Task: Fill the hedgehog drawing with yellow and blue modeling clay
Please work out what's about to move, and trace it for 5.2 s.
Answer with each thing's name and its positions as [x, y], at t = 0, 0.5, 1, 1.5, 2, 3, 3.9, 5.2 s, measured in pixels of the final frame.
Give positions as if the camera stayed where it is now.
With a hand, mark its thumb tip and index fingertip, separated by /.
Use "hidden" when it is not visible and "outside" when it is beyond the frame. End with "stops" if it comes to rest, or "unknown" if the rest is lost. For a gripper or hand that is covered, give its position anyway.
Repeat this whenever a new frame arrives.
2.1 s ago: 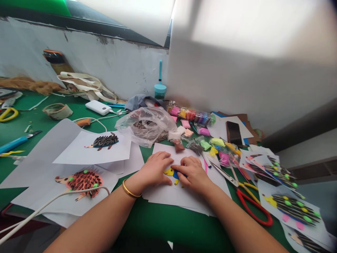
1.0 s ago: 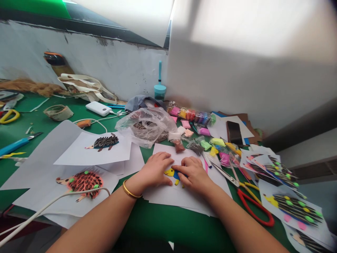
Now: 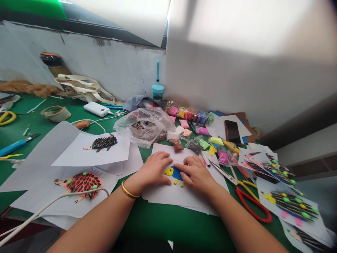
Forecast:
right hand: [182, 173]/[174, 166] [180, 174]/[172, 167] [180, 178]/[174, 173] [179, 181]/[173, 178] [181, 177]/[174, 172] [185, 172]/[178, 164] [188, 171]/[180, 164] [191, 171]/[183, 165]

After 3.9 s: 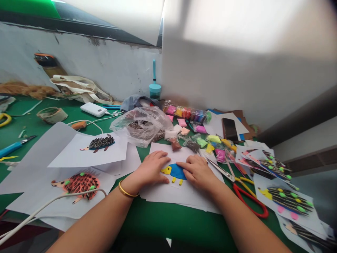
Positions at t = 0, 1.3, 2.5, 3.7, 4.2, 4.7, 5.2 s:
paper card with blue and yellow clay hedgehog: [176, 171] [176, 171] [176, 171] [176, 171] [180, 170] [183, 162] [185, 157]
left hand: [168, 183]/[171, 160] [168, 183]/[171, 160] [168, 183]/[171, 160] [168, 183]/[171, 160] [174, 179]/[174, 154] [183, 157]/[180, 157] [184, 154]/[183, 152]
right hand: [186, 169]/[178, 163] [189, 169]/[181, 164] [194, 172]/[187, 171] [192, 168]/[188, 158] [193, 163]/[190, 164] [200, 145]/[192, 142] [187, 156]/[184, 151]

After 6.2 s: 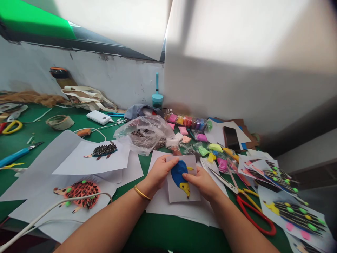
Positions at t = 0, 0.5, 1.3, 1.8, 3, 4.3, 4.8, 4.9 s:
left hand: [180, 158]/[179, 162] [182, 161]/[179, 163] [181, 160]/[179, 161] [180, 159]/[178, 159] [183, 163]/[181, 160] [184, 165]/[182, 162] [185, 167]/[184, 165] [184, 164]/[184, 164]
right hand: [182, 175]/[179, 168] [180, 178]/[178, 172] [183, 174]/[179, 167] [182, 175]/[178, 167] [181, 176]/[178, 170] [189, 166]/[184, 170] [190, 165]/[191, 174] [191, 165]/[192, 174]

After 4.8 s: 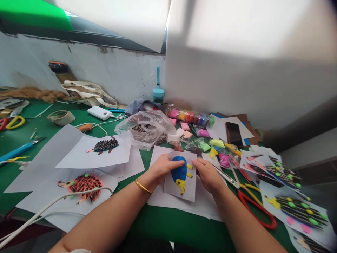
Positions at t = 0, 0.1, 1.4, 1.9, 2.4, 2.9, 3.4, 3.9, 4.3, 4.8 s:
left hand: [186, 162]/[185, 160] [185, 159]/[185, 159] [185, 163]/[181, 153] [185, 160]/[184, 158] [187, 164]/[184, 161] [183, 155]/[182, 159] [182, 154]/[181, 157] [182, 154]/[182, 158] [184, 158]/[183, 159] [187, 165]/[180, 164]
right hand: [191, 160]/[192, 169] [192, 159]/[193, 169] [185, 165]/[185, 173] [193, 158]/[187, 162] [192, 158]/[186, 161] [192, 158]/[188, 162] [191, 159]/[184, 161] [190, 160]/[185, 166] [189, 161]/[186, 168] [186, 163]/[189, 174]

